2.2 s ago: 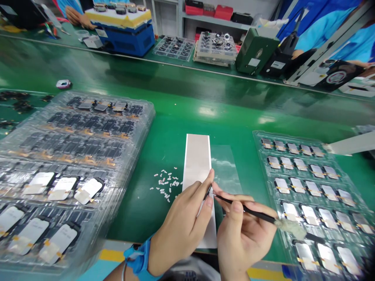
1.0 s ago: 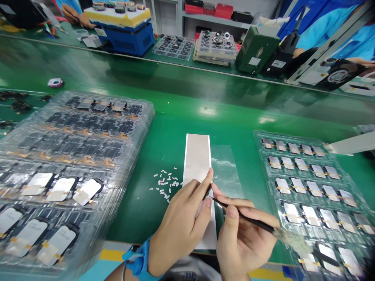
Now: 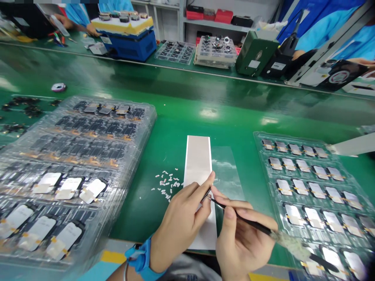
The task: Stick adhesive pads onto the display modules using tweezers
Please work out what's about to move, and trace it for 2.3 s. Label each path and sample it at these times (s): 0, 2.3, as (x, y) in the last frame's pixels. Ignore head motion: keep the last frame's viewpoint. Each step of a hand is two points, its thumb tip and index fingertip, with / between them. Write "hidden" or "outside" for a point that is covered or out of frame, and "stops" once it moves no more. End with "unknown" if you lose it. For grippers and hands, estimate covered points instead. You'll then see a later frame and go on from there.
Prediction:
black tweezers: (261, 227) (247, 226)
small display module: (206, 195) (36, 179)

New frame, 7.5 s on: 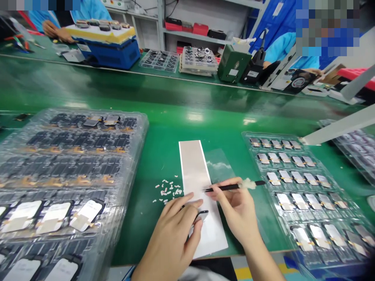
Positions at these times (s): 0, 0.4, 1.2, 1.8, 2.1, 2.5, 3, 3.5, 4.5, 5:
black tweezers: (233, 187) (257, 194) (278, 207) (278, 206) (280, 206) (281, 206) (296, 210) (287, 225) (258, 222) (258, 224)
small display module: (200, 213) (200, 215) hidden hidden hidden hidden hidden (210, 210) (204, 198) (204, 197)
left hand: (196, 219)/(204, 214) (195, 220)/(204, 206) (249, 230)/(254, 229) (248, 230)/(253, 233) (248, 231)/(256, 226) (247, 230)/(254, 228) (246, 226)/(252, 226) (213, 209)/(223, 197) (204, 204)/(208, 175) (203, 203)/(209, 175)
right hand: (217, 186)/(221, 186) (241, 192)/(246, 189) (263, 205)/(264, 203) (263, 204)/(264, 203) (263, 204)/(265, 203) (262, 203)/(265, 202) (277, 204)/(282, 205) (256, 214)/(270, 219) (228, 209)/(243, 212) (227, 210)/(243, 214)

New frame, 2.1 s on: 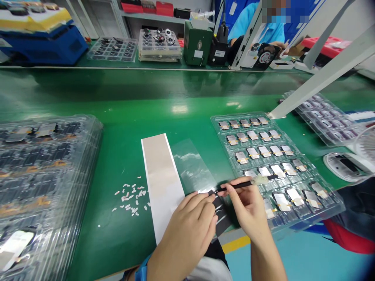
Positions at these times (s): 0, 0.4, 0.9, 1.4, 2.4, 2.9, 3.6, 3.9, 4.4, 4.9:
black tweezers: (243, 185) (244, 184) (255, 186) (225, 209) (201, 211) stops
small display module: hidden hidden hidden (162, 209) (152, 197) stops
left hand: (214, 215)/(222, 209) (213, 214)/(221, 210) (211, 212)/(217, 210) (171, 204)/(179, 190) (161, 201)/(162, 170) (160, 201)/(163, 170) (159, 200)/(163, 169) (159, 200)/(162, 170) (160, 201)/(162, 170) (162, 201)/(164, 170)
right hand: (227, 186)/(231, 184) (228, 185)/(231, 183) (238, 184)/(244, 184) (201, 203)/(209, 206) (180, 202)/(185, 204) (179, 203)/(185, 207) (179, 204)/(187, 206) (180, 203)/(187, 206) (179, 204)/(187, 207) (178, 204)/(184, 208)

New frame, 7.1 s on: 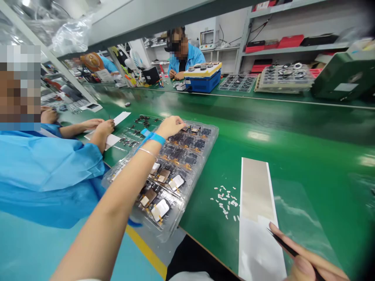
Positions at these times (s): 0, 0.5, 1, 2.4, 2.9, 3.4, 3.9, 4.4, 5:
black tweezers: (294, 254) outside outside outside outside outside outside outside outside
small display module: (185, 127) (189, 120) outside hidden (294, 267) (287, 248) (287, 246) stops
left hand: (186, 126)/(183, 124) (192, 125)/(190, 124) outside outside (302, 268)/(322, 273) (299, 257)/(316, 227) (299, 258)/(312, 224) (296, 254)/(310, 222) (296, 253)/(310, 222)
right hand: (300, 252)/(287, 241) (293, 253)/(319, 273) outside outside outside outside outside outside outside

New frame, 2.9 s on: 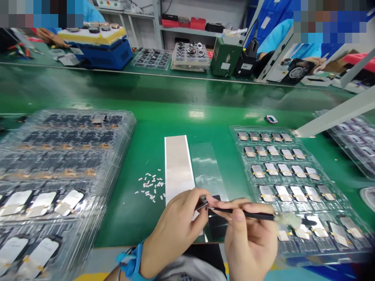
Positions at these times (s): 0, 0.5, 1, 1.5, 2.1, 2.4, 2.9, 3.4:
black tweezers: (258, 215) (247, 228) (243, 221) (240, 221) (240, 221) stops
small display module: (202, 206) (196, 196) (196, 194) stops
left hand: (202, 206)/(211, 201) (198, 200)/(206, 173) (198, 201)/(204, 172) stops
right hand: (239, 207)/(245, 211) (220, 210)/(233, 215) (219, 204)/(230, 209) (217, 204)/(229, 210) (218, 205)/(229, 210) (215, 204)/(229, 209) (213, 205)/(226, 209) (212, 205)/(224, 208)

